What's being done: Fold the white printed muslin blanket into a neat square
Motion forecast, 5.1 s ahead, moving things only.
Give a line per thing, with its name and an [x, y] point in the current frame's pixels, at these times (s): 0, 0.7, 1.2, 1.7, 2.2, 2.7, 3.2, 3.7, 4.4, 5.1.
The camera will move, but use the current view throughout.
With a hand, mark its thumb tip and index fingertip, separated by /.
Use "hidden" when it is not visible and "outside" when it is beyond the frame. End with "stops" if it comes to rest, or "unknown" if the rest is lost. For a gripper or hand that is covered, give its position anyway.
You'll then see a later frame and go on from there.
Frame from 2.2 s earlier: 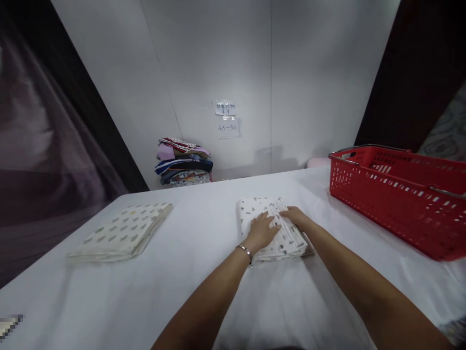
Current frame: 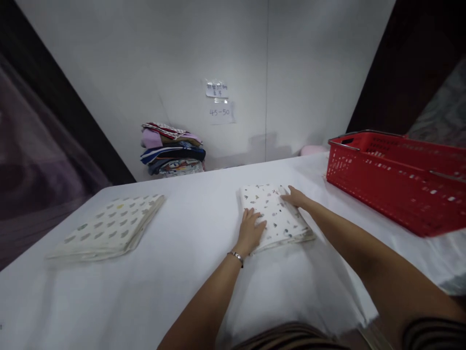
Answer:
white muslin blanket with small mixed prints: [272, 214] [274, 213] [272, 214] [256, 222] [253, 218] [255, 226] stops
left hand: [264, 223]/[261, 215] [272, 238]/[267, 228] [257, 247]/[265, 232] [221, 237]/[229, 227] [253, 264]/[263, 247] [225, 268]/[231, 250] [228, 267]/[231, 255] [226, 269]/[231, 251] [225, 269]/[233, 255] [237, 263]/[240, 253]
right hand: [281, 200]/[289, 188] [291, 215]/[298, 201] [294, 221]/[302, 207] [296, 211]/[297, 203] [283, 204]/[284, 202] [305, 230]/[306, 235] [295, 234]/[303, 240] [291, 230]/[300, 239] [295, 232]/[299, 229] [288, 247]/[281, 243]

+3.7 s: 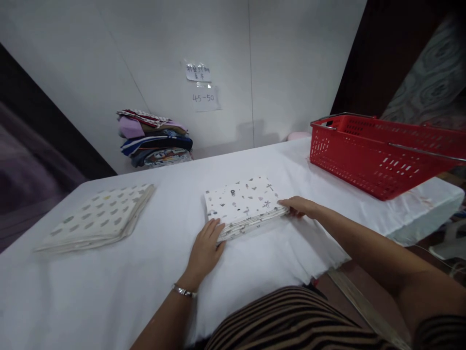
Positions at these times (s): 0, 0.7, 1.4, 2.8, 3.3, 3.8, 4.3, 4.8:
white muslin blanket with small mixed prints: [244, 204] [245, 206] [243, 203] [246, 205] [246, 206] [248, 206] [244, 212] [244, 214]
left hand: [222, 240]/[225, 225] [221, 240]/[227, 228] [231, 232]/[233, 225] [235, 233]/[236, 230] [227, 233]/[230, 229] [221, 224]/[209, 220] [207, 230]/[198, 220] [224, 219]/[216, 208]
right hand: [278, 202]/[285, 210] [281, 204]/[285, 202] [275, 216]/[269, 214] [280, 215]/[272, 214] [283, 206]/[277, 204] [276, 201]/[279, 192] [275, 212]/[277, 195] [254, 199]/[257, 187]

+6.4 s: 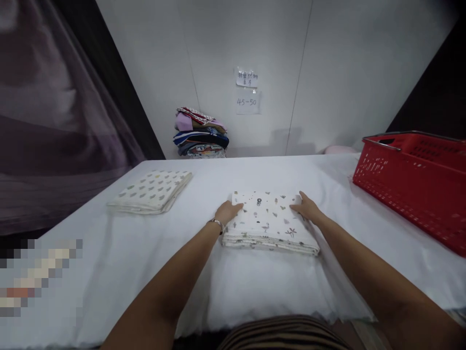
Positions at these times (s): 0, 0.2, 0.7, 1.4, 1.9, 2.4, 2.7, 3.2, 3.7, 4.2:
white muslin blanket with small mixed prints: [268, 220] [263, 212] [253, 202] stops
left hand: [242, 205]/[233, 206] [237, 194]/[230, 195] [228, 193]/[220, 189] [250, 221]/[254, 216] [239, 218]/[241, 214] [253, 218]/[255, 215] [253, 217]/[255, 215] [253, 216]/[255, 217] [253, 219]/[253, 213] [251, 220]/[251, 215]
right hand: [292, 205]/[300, 192] [288, 196]/[295, 183] [288, 197]/[287, 195] [289, 215]/[288, 208] [291, 213]/[289, 209] [289, 218]/[283, 216] [288, 219]/[280, 215] [289, 216]/[282, 215] [290, 222]/[281, 217] [291, 220]/[283, 215]

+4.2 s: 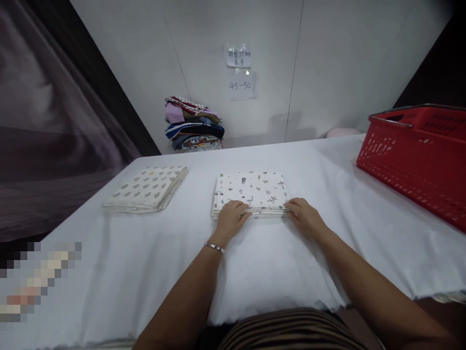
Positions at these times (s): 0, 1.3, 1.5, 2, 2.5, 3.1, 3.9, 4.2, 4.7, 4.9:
left hand: [250, 213]/[249, 208] [228, 221]/[235, 211] [238, 225]/[241, 215] [221, 218]/[221, 224] [224, 222]/[222, 228] [225, 222]/[222, 229] [225, 224]/[221, 229] [223, 220]/[219, 226] [227, 223]/[222, 230] [223, 223]/[218, 228]
right hand: [292, 211]/[283, 206] [294, 212]/[287, 203] [301, 210]/[293, 202] [290, 211]/[280, 202] [229, 221]/[226, 219] [227, 217]/[227, 222] [228, 218]/[230, 219] [228, 223]/[228, 219] [229, 216]/[230, 215] [228, 218]/[228, 216]

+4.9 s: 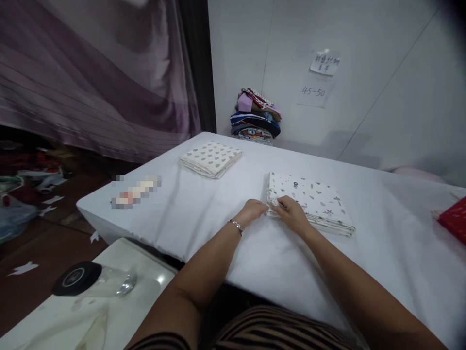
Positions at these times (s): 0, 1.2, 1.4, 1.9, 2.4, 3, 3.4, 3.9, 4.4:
left hand: [269, 209]/[264, 211] [271, 209]/[266, 211] [271, 208]/[263, 210] [274, 206]/[265, 212] [272, 204]/[265, 210] [274, 207]/[267, 213] [271, 208]/[266, 212] [272, 209]/[266, 206] [290, 215]/[290, 218]
right hand: [276, 207]/[275, 205] [279, 208]/[276, 204] [277, 211]/[274, 208] [290, 218]/[283, 209] [349, 218]/[353, 231] [343, 222]/[352, 230] [343, 221]/[350, 227] [349, 224]/[351, 223] [327, 222]/[319, 220]

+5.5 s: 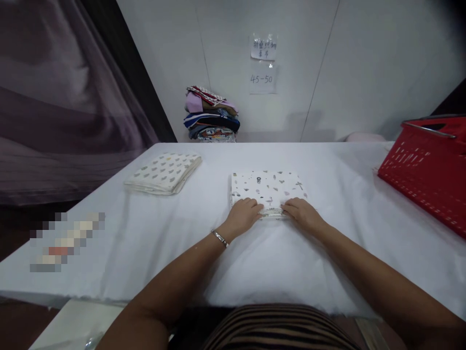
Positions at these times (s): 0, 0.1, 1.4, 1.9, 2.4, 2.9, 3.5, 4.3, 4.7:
left hand: [262, 215]/[261, 213] [262, 214]/[259, 214] [258, 211]/[257, 212] [253, 215]/[259, 213] [249, 215]/[255, 212] [245, 217]/[250, 214] [241, 217]/[244, 218] [230, 191]/[231, 193] [231, 194]/[231, 195]
right hand: [285, 211]/[279, 210] [286, 209]/[281, 209] [284, 209]/[279, 207] [285, 212]/[279, 209] [306, 214]/[297, 207] [309, 216]/[301, 211] [281, 217]/[272, 204] [234, 198]/[235, 200] [229, 200]/[235, 202]

